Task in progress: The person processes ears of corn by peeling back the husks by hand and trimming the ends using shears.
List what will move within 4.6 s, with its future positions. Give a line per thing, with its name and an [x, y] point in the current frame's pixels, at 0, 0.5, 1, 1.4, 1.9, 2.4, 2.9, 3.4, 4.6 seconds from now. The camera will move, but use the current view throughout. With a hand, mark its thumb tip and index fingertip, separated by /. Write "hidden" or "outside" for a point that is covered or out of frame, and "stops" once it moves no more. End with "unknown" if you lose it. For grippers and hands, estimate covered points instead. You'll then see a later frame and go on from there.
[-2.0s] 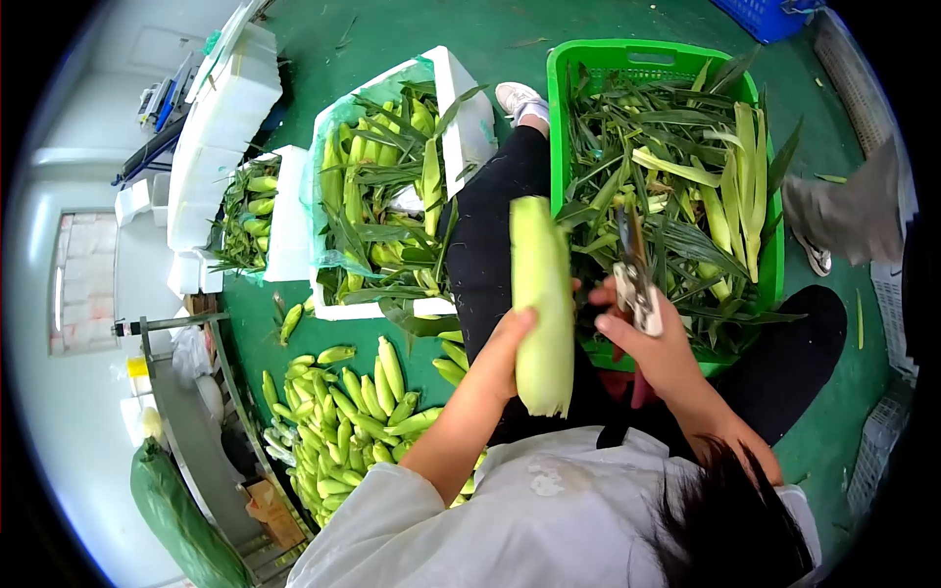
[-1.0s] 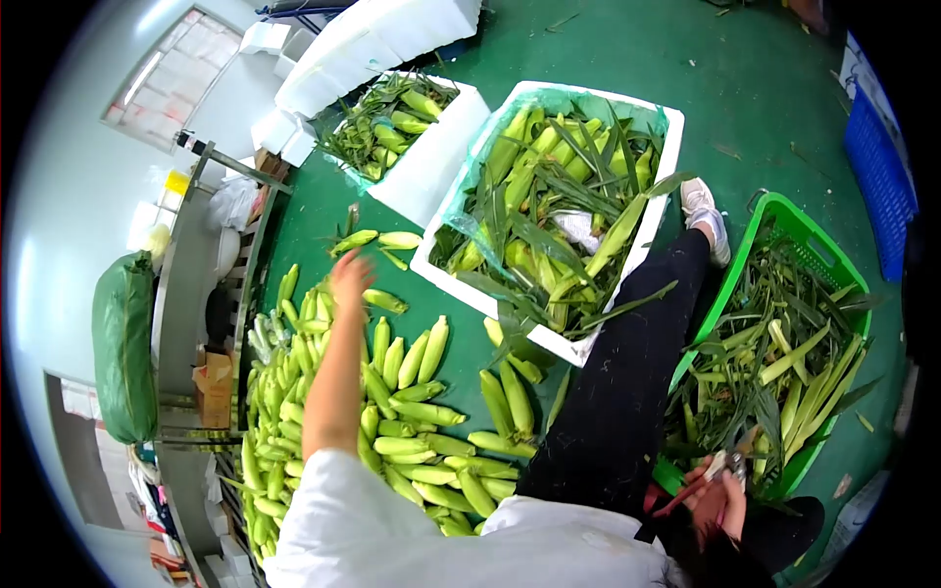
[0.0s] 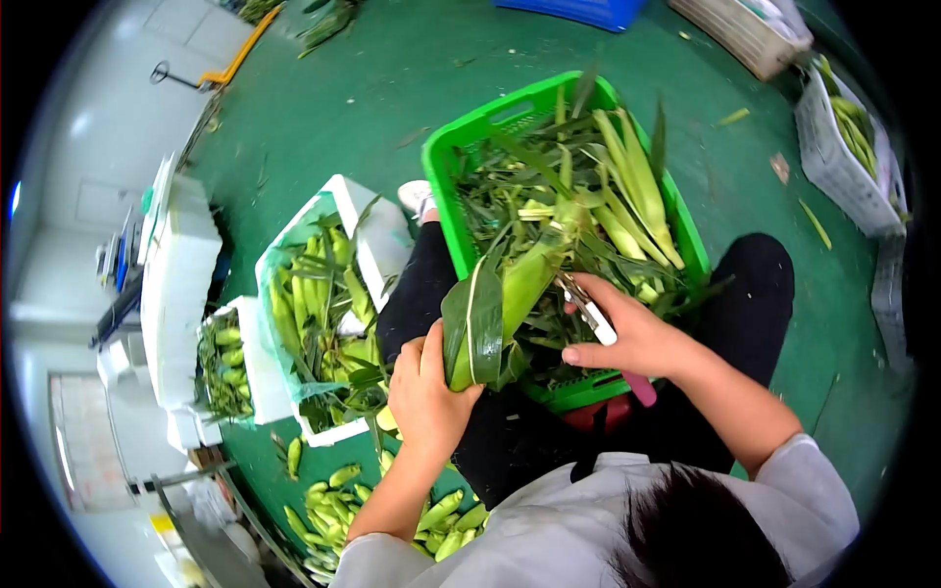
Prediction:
pruning shears with pink handles: [591, 313] [647, 310] [656, 377] [603, 315] [633, 330] [626, 317] [841, 279] [651, 320] [512, 377]
ear of corn: [507, 301] [561, 331] [510, 244] [514, 287] [446, 368] [542, 353] [739, 318] [586, 367] [372, 444]
left hand: [469, 380]/[438, 323] [512, 339]/[564, 320] [496, 234]/[494, 214] [481, 292]/[497, 269] [427, 330]/[477, 299] [500, 330]/[516, 278] [552, 238]/[553, 247] [615, 388]/[608, 328] [403, 472]/[381, 452]
right hand: [567, 358]/[573, 282] [630, 339]/[623, 312] [639, 403]/[628, 359] [579, 336]/[592, 293] [671, 345]/[593, 351] [575, 368]/[585, 307] [794, 304]/[796, 240] [599, 375]/[601, 309] [499, 409]/[489, 368]

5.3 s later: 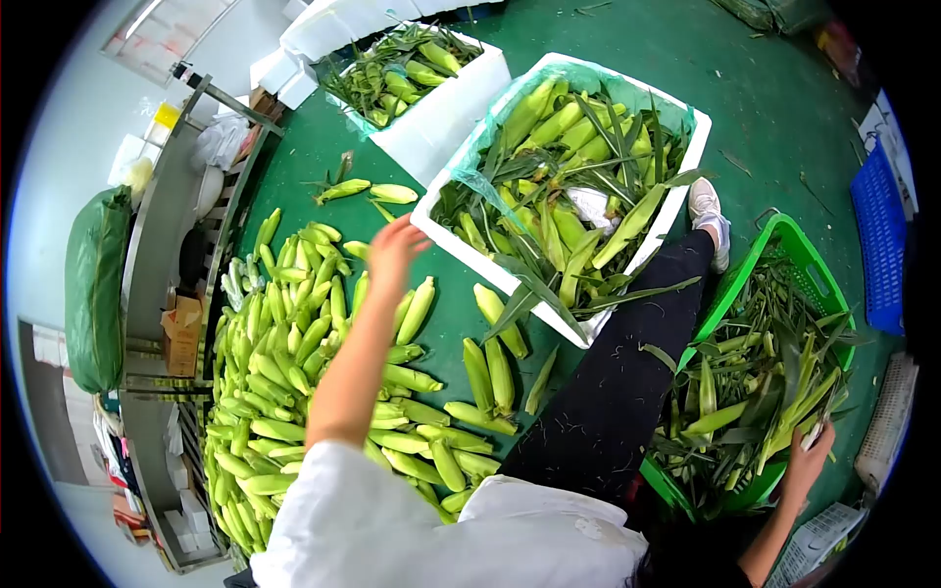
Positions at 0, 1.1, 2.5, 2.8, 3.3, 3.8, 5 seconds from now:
pruning shears with pink handles: [813, 432] [768, 470] [712, 519] [750, 532] [752, 504] [755, 507] [795, 528]
ear of corn: hidden [807, 337] [808, 466] [770, 488] [762, 438] [755, 426] [753, 507]
left hand: [402, 233]/[405, 223] [786, 372]/[811, 308] [780, 481]/[835, 433] [762, 484]/[777, 500] [768, 442]/[759, 422] [753, 454]/[756, 410] [722, 531]/[749, 482]
right hand: [799, 434]/[821, 416] [749, 474]/[783, 440] [712, 522]/[706, 511] [760, 525]/[741, 500] [734, 513]/[752, 489] [741, 514]/[769, 485] [776, 535]/[780, 505]

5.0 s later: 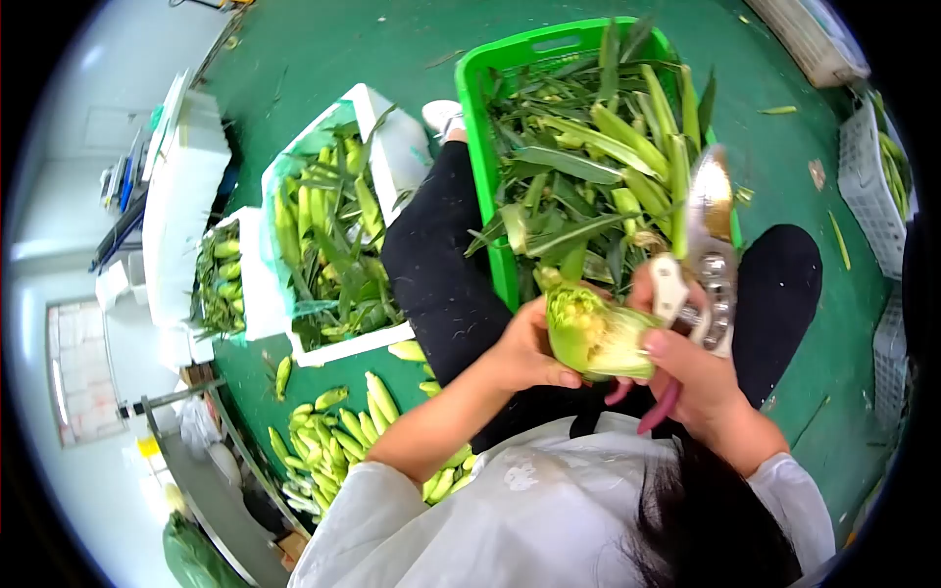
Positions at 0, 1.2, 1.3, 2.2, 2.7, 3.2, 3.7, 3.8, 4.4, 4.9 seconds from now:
pruning shears with pink handles: [697, 287] [689, 170] [670, 206] [615, 272] [652, 261] [645, 307] [685, 249] [652, 317] [632, 353] [649, 341]
ear of corn: [588, 332] [355, 570] hidden hidden hidden hidden hidden hidden hidden hidden
ear of corn: hidden hidden hidden [411, 178] [554, 230] [546, 276] [373, 225] [469, 277] [589, 281] [571, 256]
left hand: [577, 387]/[601, 294] [331, 545]/[333, 531] [303, 484]/[303, 472] [401, 245]/[348, 193] [505, 300]/[496, 235] [520, 337]/[508, 267] [432, 263]/[410, 225] [472, 293]/[457, 246] [575, 325]/[578, 276] [573, 307]/[566, 236]
right hand: [643, 340]/[630, 292] [661, 185]/[670, 153] [648, 219]/[645, 202] [587, 323]/[596, 225] [638, 298]/[633, 214] [635, 342]/[628, 326] [683, 260]/[652, 256] [647, 320]/[627, 319] [599, 393]/[598, 341] [640, 352]/[621, 347]

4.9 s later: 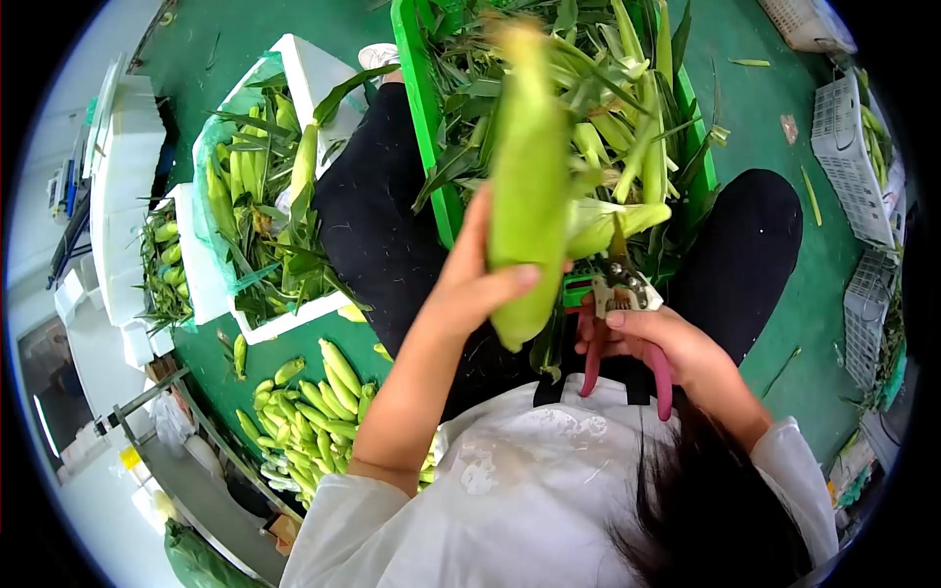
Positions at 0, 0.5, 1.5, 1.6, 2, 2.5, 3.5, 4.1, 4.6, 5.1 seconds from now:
pruning shears with pink handles: [625, 297] [695, 288] [618, 262] [584, 297] [559, 120] [569, 59] [568, 271] [616, 237] [723, 221] [634, 199]
ear of corn: [528, 198] [552, 196] [376, 330] [312, 364] [352, 518] hidden hidden hidden hidden hidden
ear of corn: hidden hidden hidden hidden hidden hidden hidden [413, 111] [547, 86] [551, 163]
left hand: [533, 263]/[520, 175] [554, 265]/[525, 175] [348, 373]/[403, 302] [287, 375]/[316, 331] [335, 519]/[341, 507] [295, 221]/[309, 228] [296, 203]/[317, 199] [379, 204]/[403, 160] [541, 165]/[498, 87] [537, 205]/[531, 138]
right hand: [616, 311]/[591, 304] [660, 334]/[672, 237] [596, 319]/[588, 281] [578, 322]/[566, 280] [585, 102]/[560, 86] [584, 66]/[558, 56] [551, 308]/[543, 268] [589, 262]/[588, 222] [679, 243]/[704, 159] [620, 229]/[629, 210]

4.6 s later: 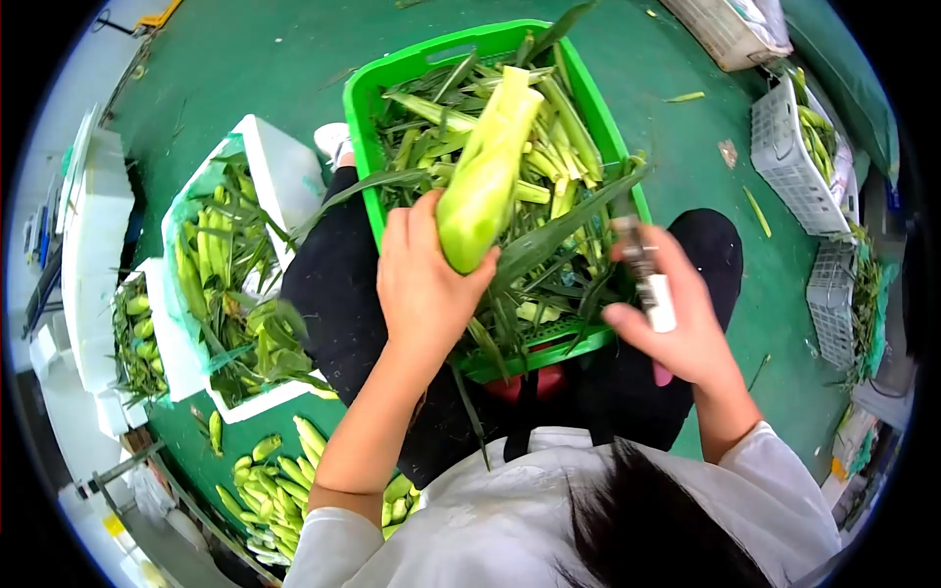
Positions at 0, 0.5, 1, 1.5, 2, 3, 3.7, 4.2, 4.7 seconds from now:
pruning shears with pink handles: [648, 284] [572, 268] [647, 288] [536, 344] [530, 336] [549, 329] [556, 334] [400, 440] [544, 203]
ear of corn: [482, 184] [493, 248] [481, 278] [422, 309] [418, 312] [452, 363] [448, 376] [325, 569] hidden
left hand: [483, 256]/[440, 191] [484, 287]/[473, 227] [487, 299]/[520, 242] [421, 319]/[414, 292] [417, 317]/[395, 287] [471, 395]/[459, 336] [411, 402]/[473, 354] [317, 573]/[322, 558] [255, 374]/[260, 352]
right hand: [608, 312]/[628, 230] [561, 298]/[569, 279] [610, 312]/[620, 241] [527, 369]/[519, 332] [524, 365]/[512, 324] [537, 378]/[520, 307] [539, 387]/[529, 362] [422, 460]/[395, 429] [535, 232]/[530, 195]

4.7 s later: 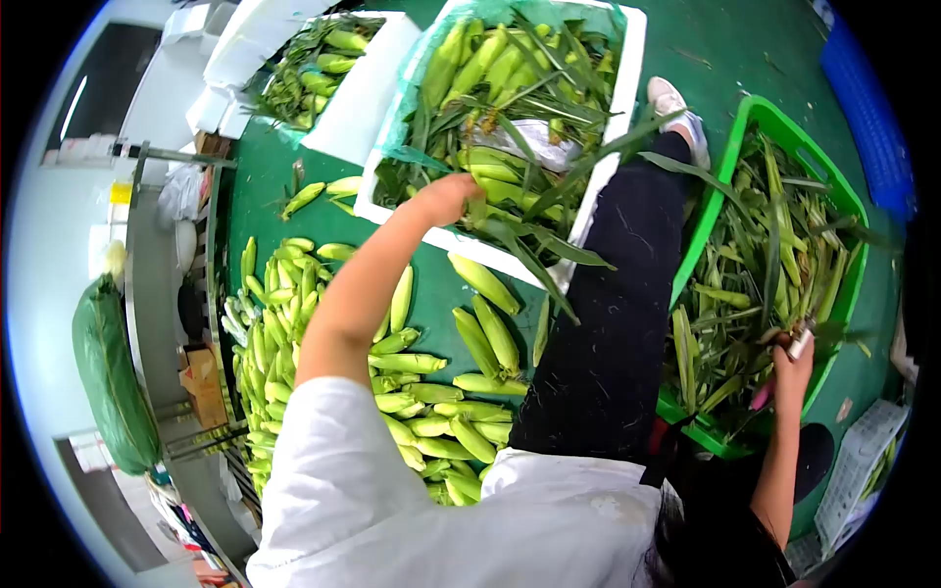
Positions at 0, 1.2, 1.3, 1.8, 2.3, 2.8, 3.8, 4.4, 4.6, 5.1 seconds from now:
pruning shears with pink handles: [797, 343] [800, 496] [794, 469] [775, 434] [778, 448] [741, 469] [823, 359] [834, 420] [809, 429] [806, 465]
ear of corn: [507, 196] [735, 367] [747, 370] [736, 392] [787, 356] [792, 323] [707, 424] [761, 378] [784, 394] [797, 441]
left hand: [452, 205]/[477, 191] [771, 345]/[765, 331] [775, 374]/[775, 325] [726, 420]/[755, 361] [780, 380]/[798, 325] [812, 312]/[789, 257] [732, 376]/[752, 373] [788, 372]/[770, 322] [806, 398]/[793, 344] [845, 326]/[829, 343]
right hand: [777, 353]/[793, 326] [776, 489]/[820, 450] [770, 481]/[814, 438] [760, 460]/[761, 424] [768, 473]/[757, 436] [730, 490]/[723, 444] [831, 360]/[816, 340] [809, 411]/[830, 395] [788, 425]/[828, 393] [786, 460]/[809, 432]

